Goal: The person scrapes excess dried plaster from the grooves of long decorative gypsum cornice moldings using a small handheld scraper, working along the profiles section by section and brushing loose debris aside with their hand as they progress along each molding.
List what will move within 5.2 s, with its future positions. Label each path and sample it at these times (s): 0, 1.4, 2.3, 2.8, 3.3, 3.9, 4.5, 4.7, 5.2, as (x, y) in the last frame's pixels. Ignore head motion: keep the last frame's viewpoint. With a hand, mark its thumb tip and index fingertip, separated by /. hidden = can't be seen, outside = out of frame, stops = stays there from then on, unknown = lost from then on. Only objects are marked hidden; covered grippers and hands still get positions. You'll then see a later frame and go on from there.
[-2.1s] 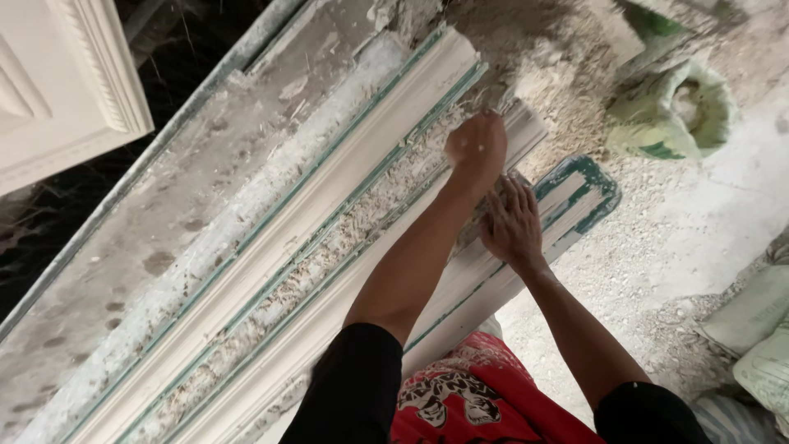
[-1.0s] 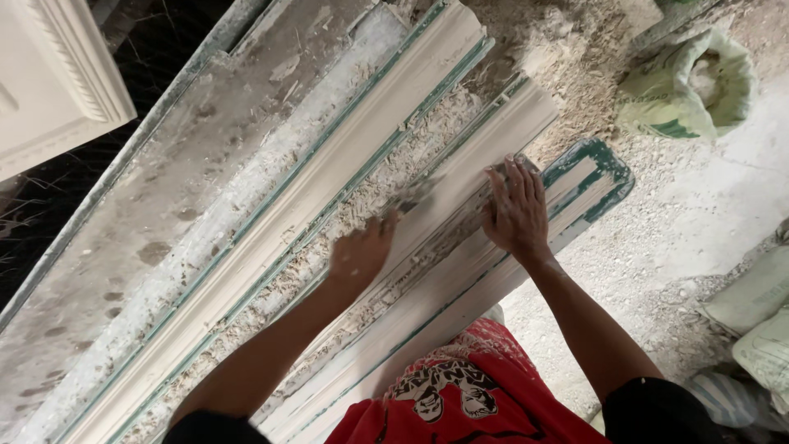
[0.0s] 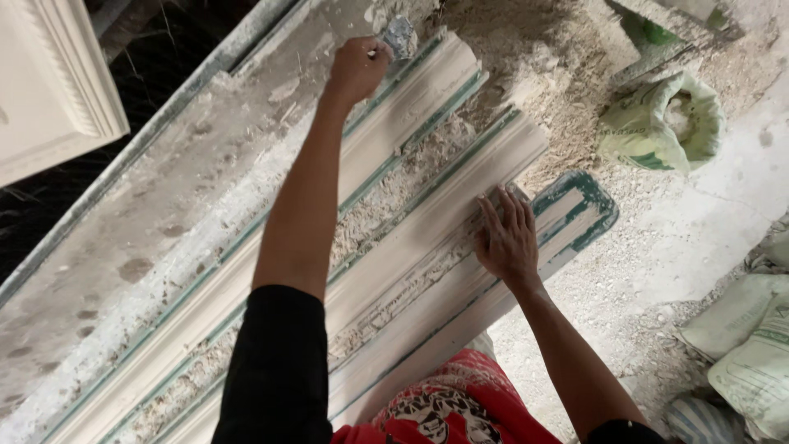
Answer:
small handheld scraper: (387, 46) (314, 149) outside outside outside outside outside outside outside
left hand: (395, 40)/(400, 43) (311, 192)/(299, 160) outside outside outside outside outside outside outside
right hand: (484, 226)/(484, 196) (486, 212)/(482, 182) (253, 438)/(265, 425) outside outside outside outside outside outside

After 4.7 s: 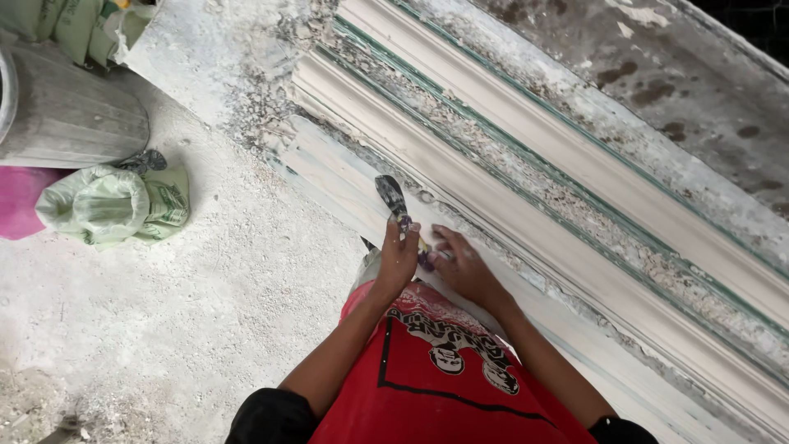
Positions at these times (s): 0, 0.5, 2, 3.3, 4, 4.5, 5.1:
small handheld scraper: (402, 217) (406, 189) (414, 200) (376, 154) (351, 135) (389, 170) (396, 172)
left hand: (416, 229)/(413, 222) (385, 196)/(375, 175) (391, 196)/(390, 187) (326, 156)/(320, 135) (324, 154)/(318, 134) (319, 154)/(314, 134) (324, 146)/(323, 142)
right hand: (434, 257)/(437, 231) (409, 209)/(417, 188) (411, 205)/(417, 188) (380, 164)/(391, 162) (354, 141)/(367, 135) (396, 187)/(397, 171) (403, 183)/(407, 168)

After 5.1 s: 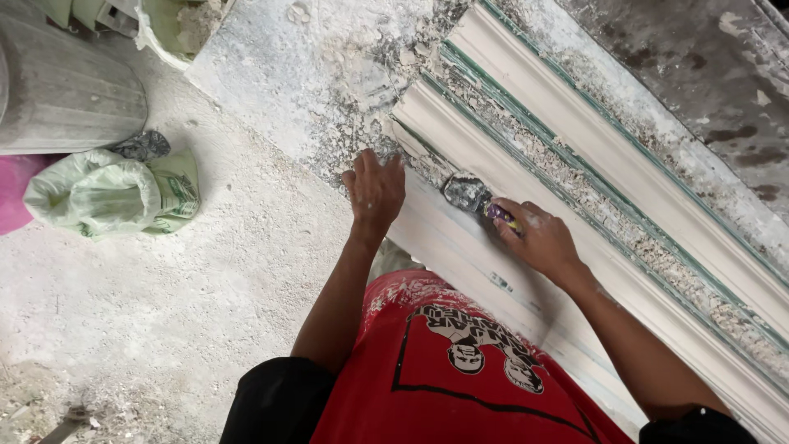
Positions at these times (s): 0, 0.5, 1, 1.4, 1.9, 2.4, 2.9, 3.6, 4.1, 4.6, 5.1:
small handheld scraper: (486, 206) (414, 168) (380, 135) (486, 193) (483, 227) (474, 215) (413, 173) (417, 165) (447, 203) (481, 235) (520, 271)
left hand: (398, 166)/(393, 159) (391, 178)/(382, 162) (389, 178)/(376, 165) (402, 171)/(387, 156) (417, 208)/(410, 186) (416, 208)/(410, 192) (410, 193)/(409, 180) (400, 180)/(411, 177) (432, 209)/(439, 205) (463, 238)/(471, 237) (497, 272)/(515, 274)
right hand: (496, 222)/(495, 202) (421, 177)/(422, 157) (384, 144)/(387, 126) (495, 205)/(498, 196) (496, 229)/(482, 236) (486, 216)/(476, 223) (487, 255)/(494, 232) (545, 298)/(569, 298) (542, 297)/(567, 300) stops

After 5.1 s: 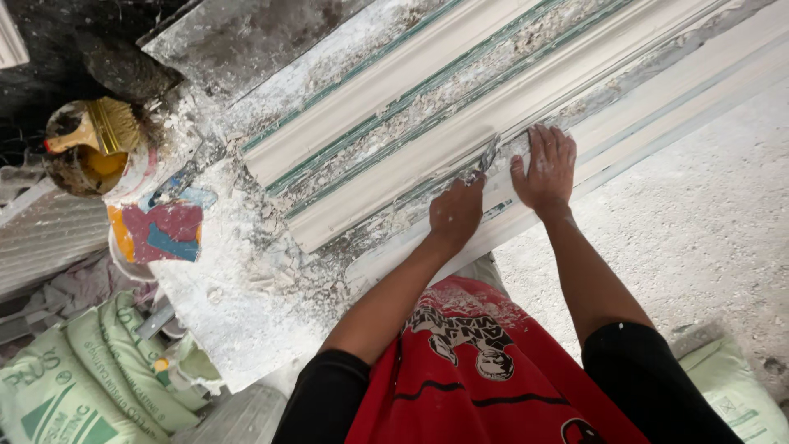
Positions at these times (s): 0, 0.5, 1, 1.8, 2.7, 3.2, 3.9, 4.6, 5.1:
small handheld scraper: (478, 169) (404, 195) (394, 198) (427, 175) (478, 166) (490, 153) (492, 138) (461, 149) (482, 135)
left hand: (471, 192)/(481, 174) (391, 213)/(398, 195) (386, 205)/(389, 194) (415, 183)/(421, 177) (472, 185)/(479, 174) (489, 172)/(490, 164) (486, 165)/(484, 144) (450, 163)/(453, 148) (470, 151)/(477, 133)
right hand: (518, 156)/(534, 128) (516, 161)/(533, 131) (513, 161)/(531, 130) (511, 161)/(530, 128) (521, 158)/(540, 135) (622, 125)/(635, 98) (644, 74)/(659, 49) (651, 72)/(670, 48) (654, 71)/(674, 46)

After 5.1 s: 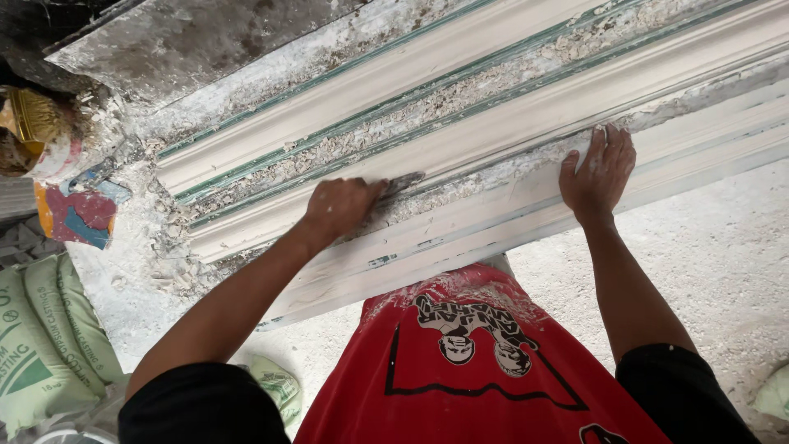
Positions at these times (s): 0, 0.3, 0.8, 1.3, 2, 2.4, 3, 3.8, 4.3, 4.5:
small handheld scraper: (387, 189) (358, 204) (385, 192) (422, 177) (483, 173) (581, 136) (646, 106) (772, 57) outside outside
left hand: (370, 202)/(384, 185) (347, 213)/(358, 195) (366, 207)/(384, 184) (406, 188)/(422, 171) (476, 195)/(482, 179) (572, 158)/(577, 146) (639, 130)/(641, 111) (753, 86)/(756, 69) outside outside
right hand: (576, 155)/(598, 134) (574, 153)/(595, 134) (570, 158)/(593, 134) (571, 158)/(593, 135) (572, 156)/(603, 134) (609, 144)/(635, 119) (745, 82)/(764, 61) outside outside outside

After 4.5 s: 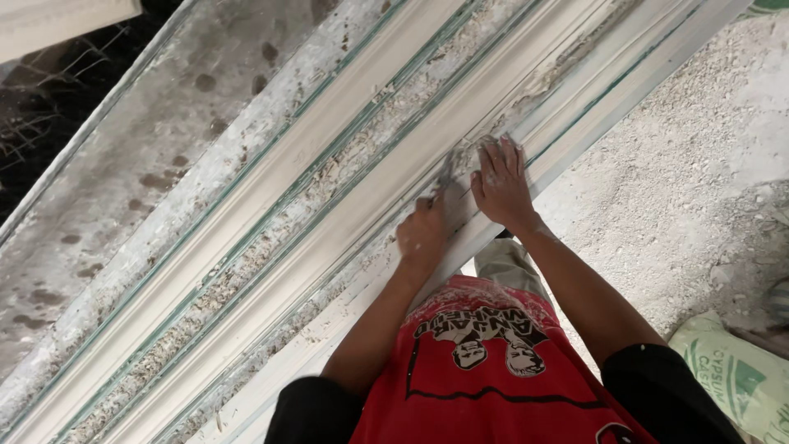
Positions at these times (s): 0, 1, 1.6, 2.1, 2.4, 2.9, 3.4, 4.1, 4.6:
small handheld scraper: (440, 187) (459, 149) (484, 122) (512, 101) (529, 99) (509, 108) (514, 101) (546, 69) (597, 23)
left hand: (435, 218)/(439, 189) (458, 167)/(459, 149) (477, 151)/(480, 132) (503, 135)/(507, 111) (514, 129)/(513, 113) (507, 128)/(506, 106) (513, 119)/(514, 102) (543, 85)/(542, 69) (595, 46)/(590, 28)
right hand: (475, 175)/(482, 150) (540, 103)/(544, 74) (542, 106)/(550, 74) (551, 103)/(564, 61) (557, 109)/(565, 65) (617, 23)/outside outside outside outside

